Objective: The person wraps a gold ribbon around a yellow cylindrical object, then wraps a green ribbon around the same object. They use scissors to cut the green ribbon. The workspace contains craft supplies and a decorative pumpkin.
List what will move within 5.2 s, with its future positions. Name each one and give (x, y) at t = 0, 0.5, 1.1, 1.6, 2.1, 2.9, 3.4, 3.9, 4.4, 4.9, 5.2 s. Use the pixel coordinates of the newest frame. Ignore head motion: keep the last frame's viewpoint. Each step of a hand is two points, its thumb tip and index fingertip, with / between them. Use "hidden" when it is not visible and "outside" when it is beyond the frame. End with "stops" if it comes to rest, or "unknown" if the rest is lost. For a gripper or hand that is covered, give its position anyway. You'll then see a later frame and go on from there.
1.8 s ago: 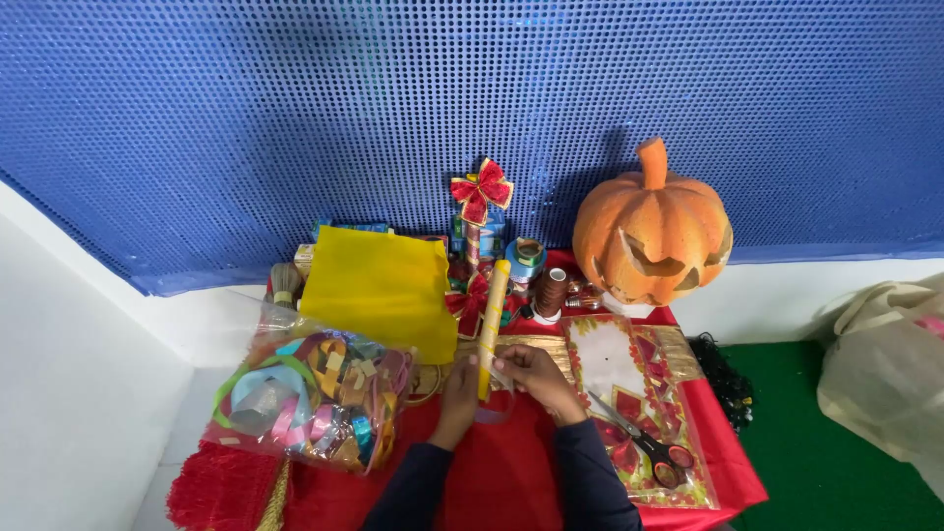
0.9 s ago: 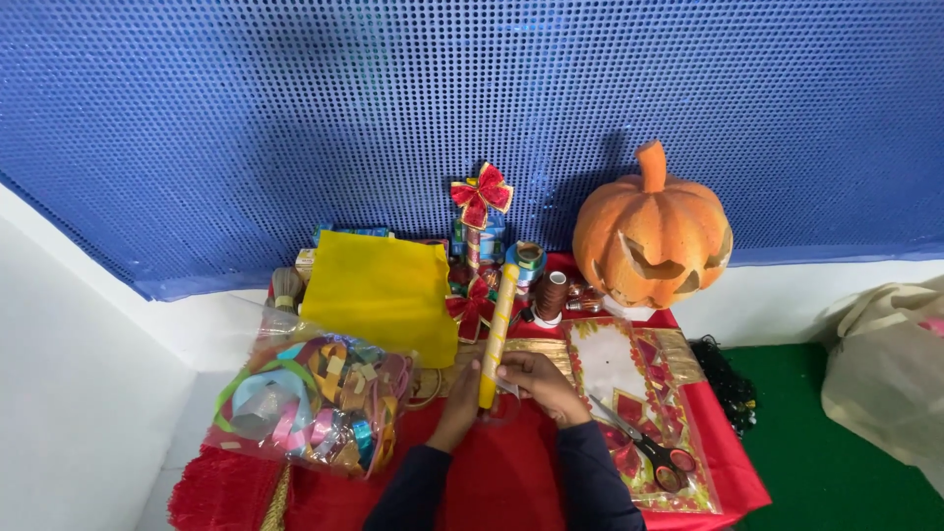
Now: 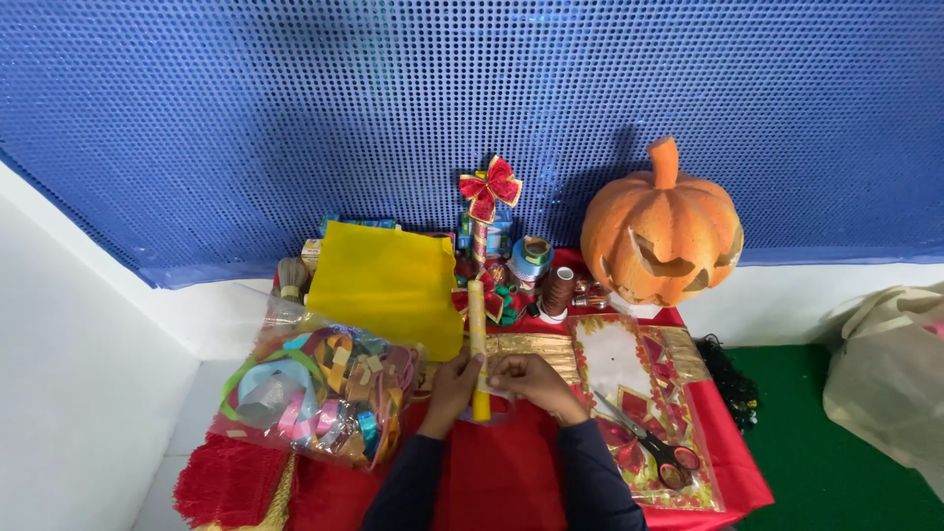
yellow cylindrical tube: (478, 351) (479, 350) (478, 348) (475, 346) (469, 344) (464, 342) (460, 340) (448, 341) (427, 340) (430, 341) (436, 341)
sheer pale gold ribbon: (497, 394) (499, 394) (494, 385) (494, 396) (481, 399) (482, 397) (482, 395) (487, 395) (504, 365) (515, 347) (518, 345)
left hand: (482, 355)/(482, 361) (486, 348)/(496, 360) (476, 348)/(491, 354) (471, 350)/(495, 352) (464, 351)/(491, 346) (458, 348)/(479, 341) (458, 343)/(477, 342) (451, 340)/(464, 334) (446, 333)/(449, 330) (454, 335)/(456, 343) (462, 336)/(463, 342)
right hand: (487, 383)/(487, 380) (487, 377)/(489, 380) (494, 377)/(492, 377) (493, 374)/(493, 375) (491, 371)/(491, 361) (492, 370)/(491, 359) (490, 376)/(490, 355) (475, 371)/(479, 342) (478, 363)/(486, 359) (483, 360)/(492, 359) (488, 357)/(497, 359)

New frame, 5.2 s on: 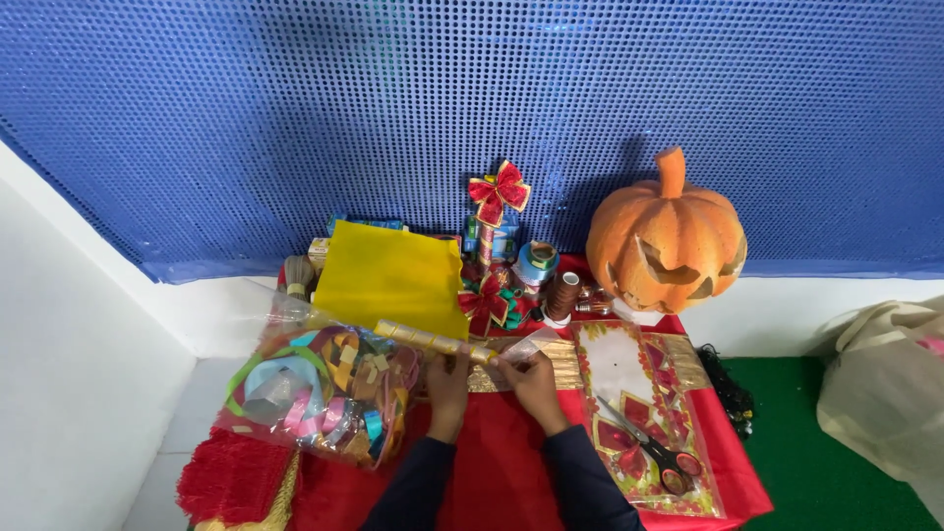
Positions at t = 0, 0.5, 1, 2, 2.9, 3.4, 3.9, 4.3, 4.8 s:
yellow cylindrical tube: (438, 344) (445, 345) (450, 347) (448, 353) (445, 351) (453, 340) (450, 340) (460, 343) (461, 351)
sheer pale gold ribbon: (519, 350) (518, 348) (520, 347) (523, 345) (523, 344) (532, 341) stops
left hand: (465, 339)/(465, 345) (467, 340)/(468, 348) (473, 346)/(472, 348) (471, 360)/(471, 346) (467, 363)/(467, 346) (460, 343)/(455, 340) (455, 342)/(457, 337) (408, 337)/(404, 325) (400, 334)/(397, 323)
right hand: (489, 361)/(499, 362) (496, 351)/(502, 359) (500, 347)/(509, 357) (504, 344)/(507, 351) (494, 349)/(501, 351) (506, 343)/(513, 351) stops

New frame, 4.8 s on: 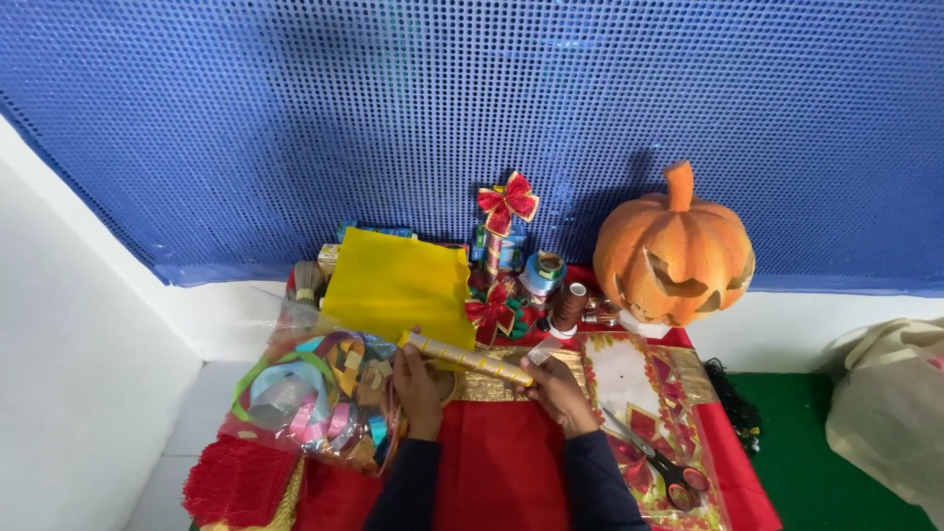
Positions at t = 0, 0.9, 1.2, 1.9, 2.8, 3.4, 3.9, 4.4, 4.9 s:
left hand: (408, 341)/(405, 330) (426, 337)/(429, 329) (426, 340)/(427, 336) (472, 345)/(459, 337) (485, 359)/(470, 350) (466, 343)/(461, 345) (440, 339)/(438, 325) (459, 345)/(446, 322) (495, 361)/(480, 363)

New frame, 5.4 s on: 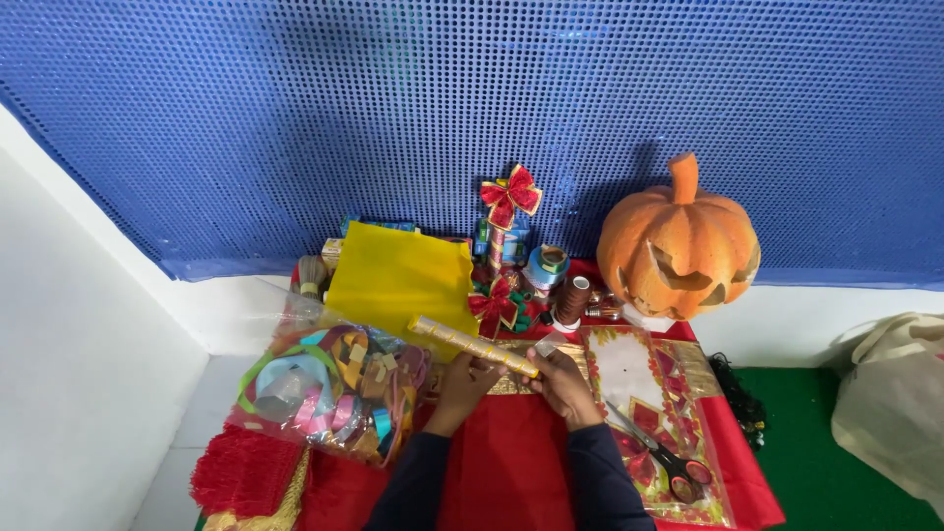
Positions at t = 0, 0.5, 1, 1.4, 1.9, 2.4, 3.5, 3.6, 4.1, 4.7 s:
yellow cylindrical tube: (476, 348) (475, 346) (469, 347) (469, 348) (467, 353) (470, 358) (464, 351) (464, 352) (458, 350) (447, 346)
sheer pale gold ribbon: (544, 347) (542, 347) (540, 346) (540, 345) (539, 348) (542, 354) (536, 357) (536, 357) (528, 381) (509, 366)
left hand: (508, 367)/(488, 360) (499, 357)/(492, 358) (504, 362)/(493, 360) (509, 371)/(494, 361) (494, 354)/(494, 358) (500, 363)/(499, 360) (489, 351)/(487, 346) (488, 348)/(487, 347) (477, 343)/(478, 349) (463, 339)/(466, 346)
right hand: (527, 347)/(530, 356) (522, 343)/(526, 356) (521, 347)/(524, 355) (519, 348)/(522, 356) (513, 351)/(519, 359) (519, 348)/(524, 359) (521, 359)/(520, 346) (523, 360)/(523, 346) (515, 371)/(518, 343) (500, 380)/(509, 338)

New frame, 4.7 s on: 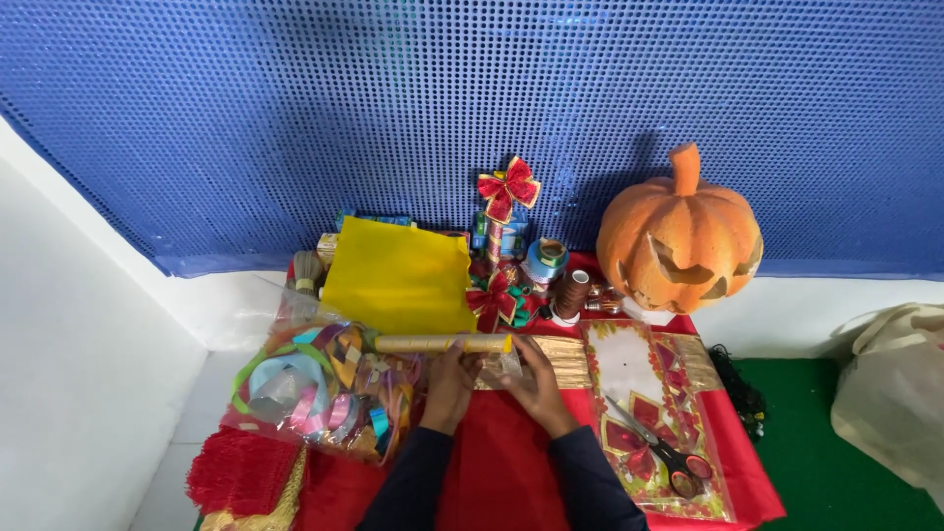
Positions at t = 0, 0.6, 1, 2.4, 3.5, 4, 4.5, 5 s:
right hand: (498, 377)/(507, 335) (507, 353)/(504, 345) (492, 356)/(500, 348) (518, 340)/(502, 347) (494, 359)/(488, 363) (504, 353)/(500, 350) (501, 351)/(505, 351) (497, 355)/(508, 351)

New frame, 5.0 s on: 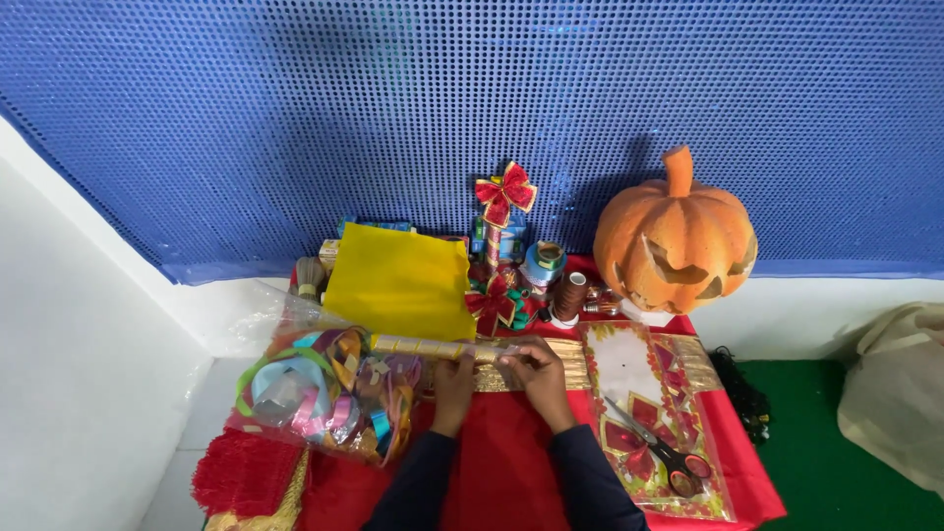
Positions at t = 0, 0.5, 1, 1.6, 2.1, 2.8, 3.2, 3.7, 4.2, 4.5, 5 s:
yellow cylindrical tube: (443, 350) (440, 352) (442, 353) (443, 353) (463, 310) (447, 327) (447, 325) (445, 326) (450, 327) (461, 326) (468, 325)
sheer pale gold ribbon: (506, 353) (505, 357) (502, 359) (496, 366) (498, 339) (488, 345) (486, 345) (486, 347) (490, 351) (497, 354) (500, 359)
left hand: (470, 347)/(472, 348) (470, 355)/(472, 346) (475, 363)/(475, 352) (469, 361)/(472, 344) (498, 355)/(489, 336) (498, 351)/(493, 350) (495, 350)/(490, 351) (497, 349)/(491, 352) (499, 355)/(488, 357) (507, 362)/(496, 361) (512, 367)/(498, 365)
right hand: (496, 358)/(507, 355) (501, 355)/(508, 353) (503, 356)/(509, 354) (499, 356)/(496, 362) (512, 345)/(509, 341) (502, 355)/(503, 345) (499, 353)/(499, 344) (499, 352)/(498, 344) (512, 354)/(513, 339) (623, 388)/(624, 382) (630, 404)/(621, 398)

